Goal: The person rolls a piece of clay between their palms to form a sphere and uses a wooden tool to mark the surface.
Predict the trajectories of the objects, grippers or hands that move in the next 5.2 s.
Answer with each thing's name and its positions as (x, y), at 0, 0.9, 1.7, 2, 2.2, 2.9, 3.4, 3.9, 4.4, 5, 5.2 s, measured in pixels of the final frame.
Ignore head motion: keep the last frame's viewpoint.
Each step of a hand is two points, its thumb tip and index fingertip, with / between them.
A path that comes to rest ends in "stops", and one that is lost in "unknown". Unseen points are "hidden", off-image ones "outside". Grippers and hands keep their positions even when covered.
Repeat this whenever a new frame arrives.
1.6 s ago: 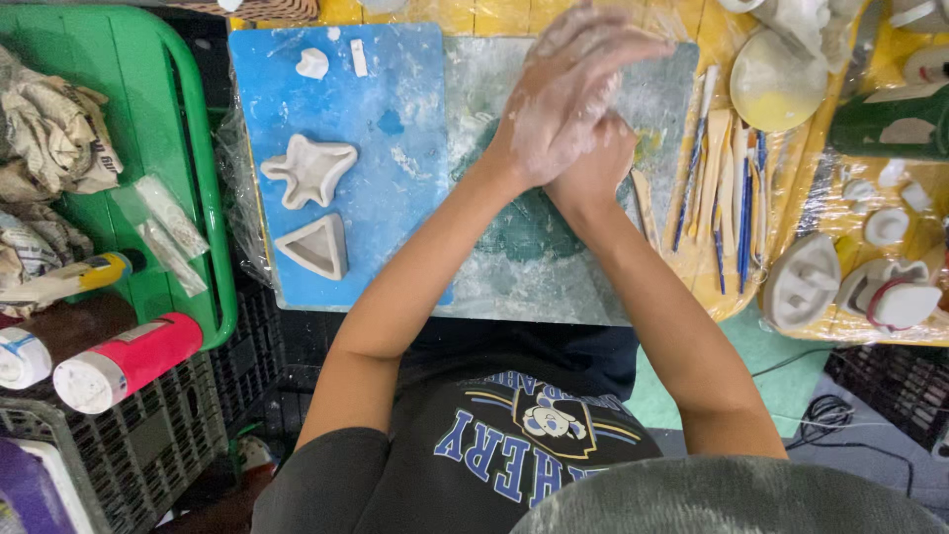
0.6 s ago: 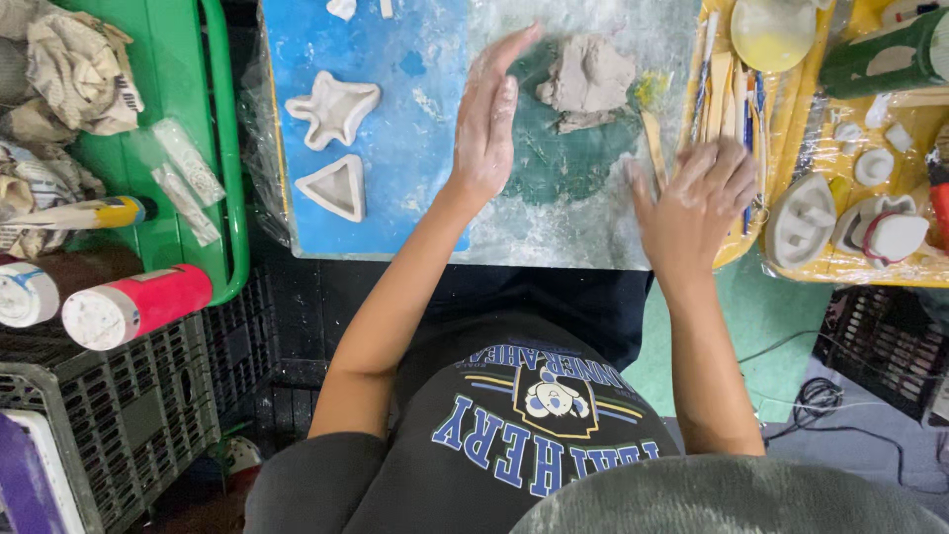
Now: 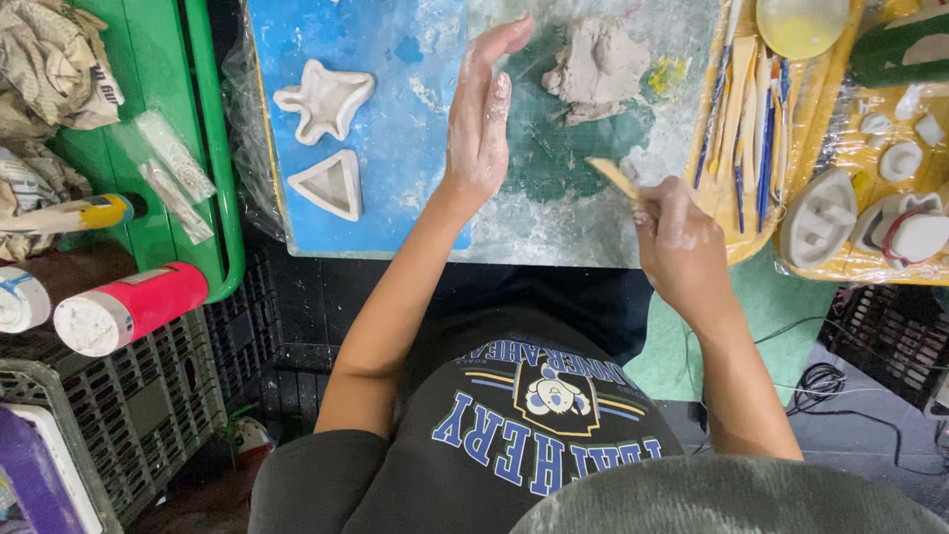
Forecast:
gray lump of clay: (599, 67) (599, 67) (599, 67) (599, 67) (610, 56) (600, 30) (571, 59) (570, 124) (487, 150) (465, 117) (451, 121)
wooden sculpting tool: (621, 184) (612, 152) (633, 142) (630, 108) (640, 101) (641, 139) (645, 136) (583, 171) (645, 92) (642, 101) (529, 143)
left hand: (499, 78)/(521, 28) (486, 80)/(514, 46) (492, 82)/(516, 46) (581, 116)/(571, 36) (589, 120)/(614, 14) (614, 76)/(605, 14) (533, 27)/(600, 10) (544, 77)/(575, 64) (455, 97)/(489, 104) (424, 84)/(453, 53) (412, 86)/(441, 73)
right hand: (637, 205)/(650, 192) (635, 176)/(631, 166) (655, 159)/(652, 153) (656, 133)/(650, 117) (661, 115)/(660, 107) (669, 155)/(671, 147) (668, 149)/(681, 146) (614, 190)/(632, 194) (663, 116)/(668, 108) (652, 120)/(656, 117) (558, 156)/(561, 150)

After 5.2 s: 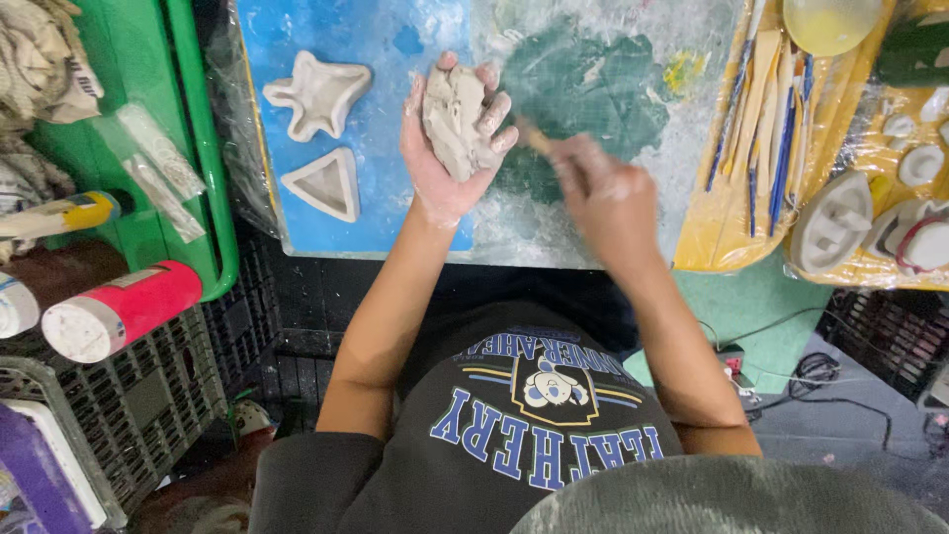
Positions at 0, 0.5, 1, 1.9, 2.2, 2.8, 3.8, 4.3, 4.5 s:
gray lump of clay: (458, 120) (441, 125) (424, 123) (506, 145) (523, 156) (388, 147) (498, 160) (622, 106) (655, 48)
wooden sculpting tool: (541, 144) (620, 34) (618, 85) (554, 185) (529, 187) (475, 196) (641, 204) (733, 217) (733, 217)
left hand: (417, 81)/(448, 68) (397, 80)/(423, 69) (380, 86)/(404, 81) (473, 101)/(528, 74) (487, 111)/(538, 101) (344, 117)/(399, 99) (499, 110)/(508, 108) (517, 85)/(591, 40) (567, 72)/outside
right hand: (570, 156)/(574, 151) (645, 56)/(644, 51) (638, 108)/(639, 104) (586, 213)/(583, 194) (574, 234)/(552, 204) (513, 236)/(498, 208) (659, 225)/(679, 227) (593, 150)/(676, 60) (647, 17)/outside

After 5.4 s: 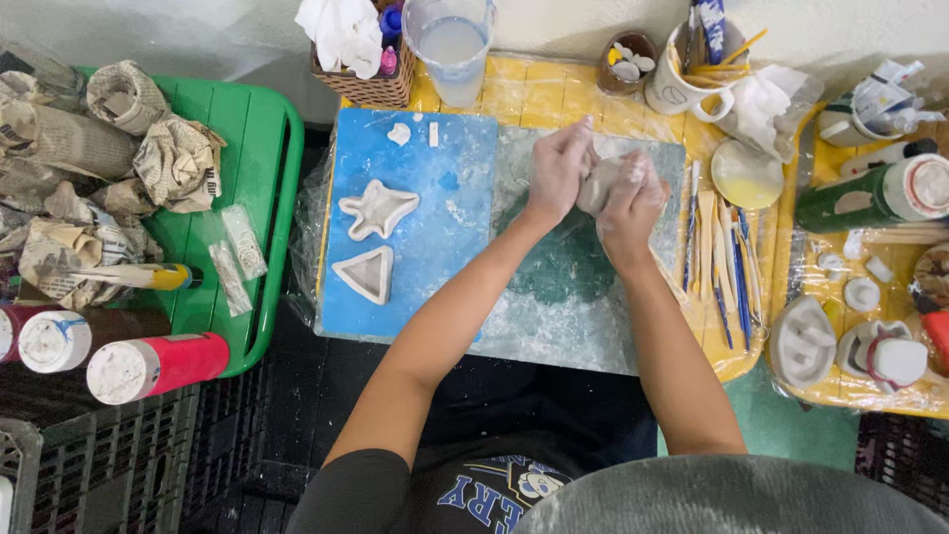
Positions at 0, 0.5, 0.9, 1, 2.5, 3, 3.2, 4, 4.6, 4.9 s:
gray lump of clay: (601, 181) (566, 172) (538, 142) (546, 142) (638, 151) (559, 170) (598, 165) (598, 243) (570, 291) (562, 297)
rough gray piece of clay: hidden (633, 146) (588, 158) (592, 162) (593, 180) stops
left hand: (588, 125)/(591, 154) (568, 122)/(588, 86) (543, 111)/(578, 96) (552, 112)/(583, 93) (589, 172)/(573, 81) (544, 98)/(602, 72) (544, 124)/(619, 69) (469, 256)/(499, 93) (510, 266)/(499, 108) (512, 253)/(500, 113)
right hand: (622, 166)/(610, 170) (639, 146)/(667, 124) (560, 180)/(591, 133) (557, 182)/(587, 135) (659, 100)/(650, 149) (574, 152)/(618, 67) (659, 122)/(706, 53) (701, 234)/(686, 69) (669, 320)/(717, 164) (637, 305)/(688, 169)

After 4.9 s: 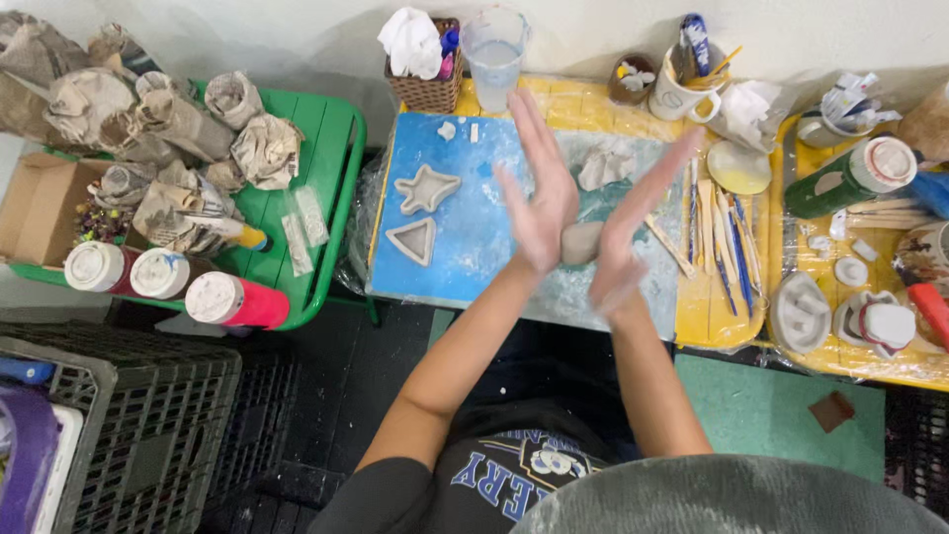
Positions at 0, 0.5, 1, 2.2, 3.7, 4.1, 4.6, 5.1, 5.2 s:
gray lump of clay: (581, 243) (586, 259) (601, 252) (612, 252) (555, 275) (564, 267) (610, 250) (616, 244) (587, 247)
left hand: (542, 197)/(532, 112) (516, 221)/(540, 136) (516, 230)/(539, 149) (534, 236)/(566, 155) (514, 209)/(556, 145) (497, 207)/(526, 131) (543, 241)/(552, 153) (529, 228)/(556, 147) (500, 208)/(530, 131)
right hand: (640, 235)/(674, 141) (616, 225)/(657, 175) (651, 231)/(691, 137) (639, 214)/(704, 138) (565, 334)/(605, 215) (618, 248)/(655, 204) (673, 243)/(708, 147) (639, 206)/(682, 136) (611, 220)/(652, 162)

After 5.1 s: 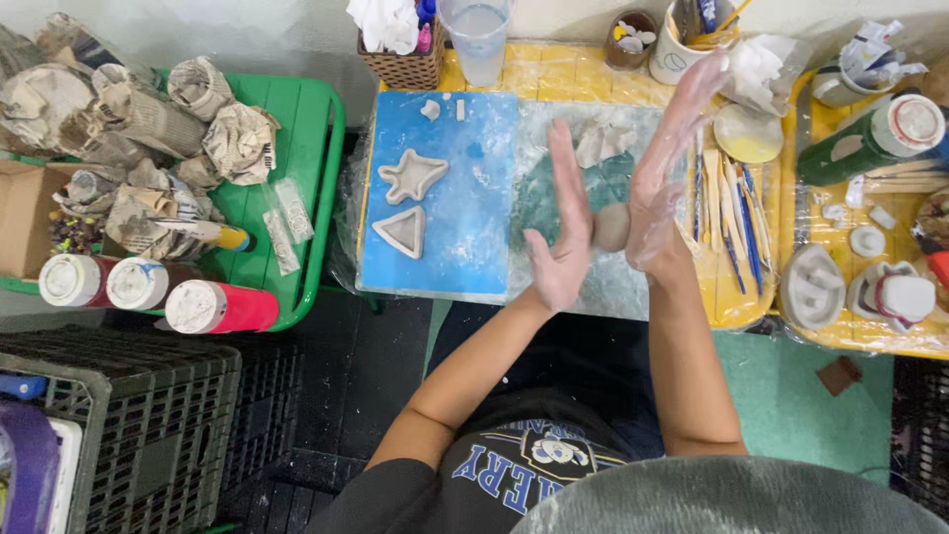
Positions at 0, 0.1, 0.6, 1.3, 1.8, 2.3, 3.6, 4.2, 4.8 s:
gray lump of clay: (611, 227) (580, 231) (562, 243) (583, 217) (572, 206) (569, 196) (583, 247) (634, 254) (619, 258)
left hand: (517, 215)/(545, 122) (485, 193)/(516, 104) (495, 180)/(510, 103) (498, 203)/(539, 125) (503, 194)/(532, 119) (497, 175)/(531, 114) (491, 179)/(538, 110) (582, 227)/(586, 122) (582, 177)/(581, 87)
right hand: (636, 186)/(683, 105) (606, 201)/(650, 134) (570, 278)/(627, 187) (601, 170)/(649, 95) (594, 169)/(625, 94) (590, 168)/(618, 90) (606, 234)/(639, 158) (666, 232)/(717, 140) (662, 261)/(724, 165)

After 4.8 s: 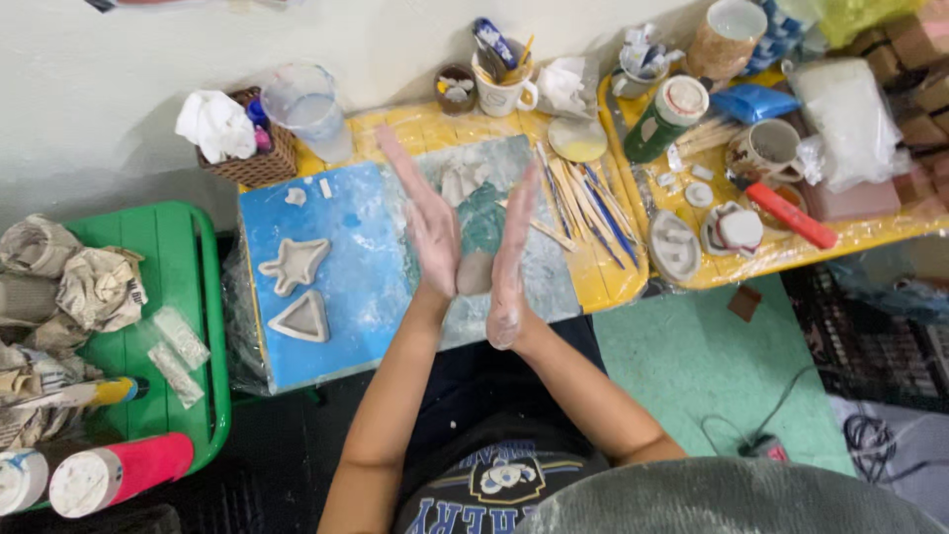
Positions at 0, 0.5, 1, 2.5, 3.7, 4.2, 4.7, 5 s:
gray lump of clay: (474, 273) (500, 253) (487, 245) (471, 275) (469, 282) (484, 272) (465, 301) (460, 300)
left hand: (408, 217)/(388, 140) (460, 218)/(422, 142) (418, 237)/(408, 157) (419, 246)/(397, 181) (429, 271)/(412, 186) (444, 273)/(410, 203) (407, 277)/(403, 195) (396, 299)/(391, 208)
right hand: (504, 263)/(525, 166) (504, 199)/(553, 128) (460, 222)/(523, 120) (502, 218)/(512, 159) (516, 258)/(509, 171) (520, 227)/(504, 164) (464, 284)/(503, 188) (495, 279)/(474, 177)

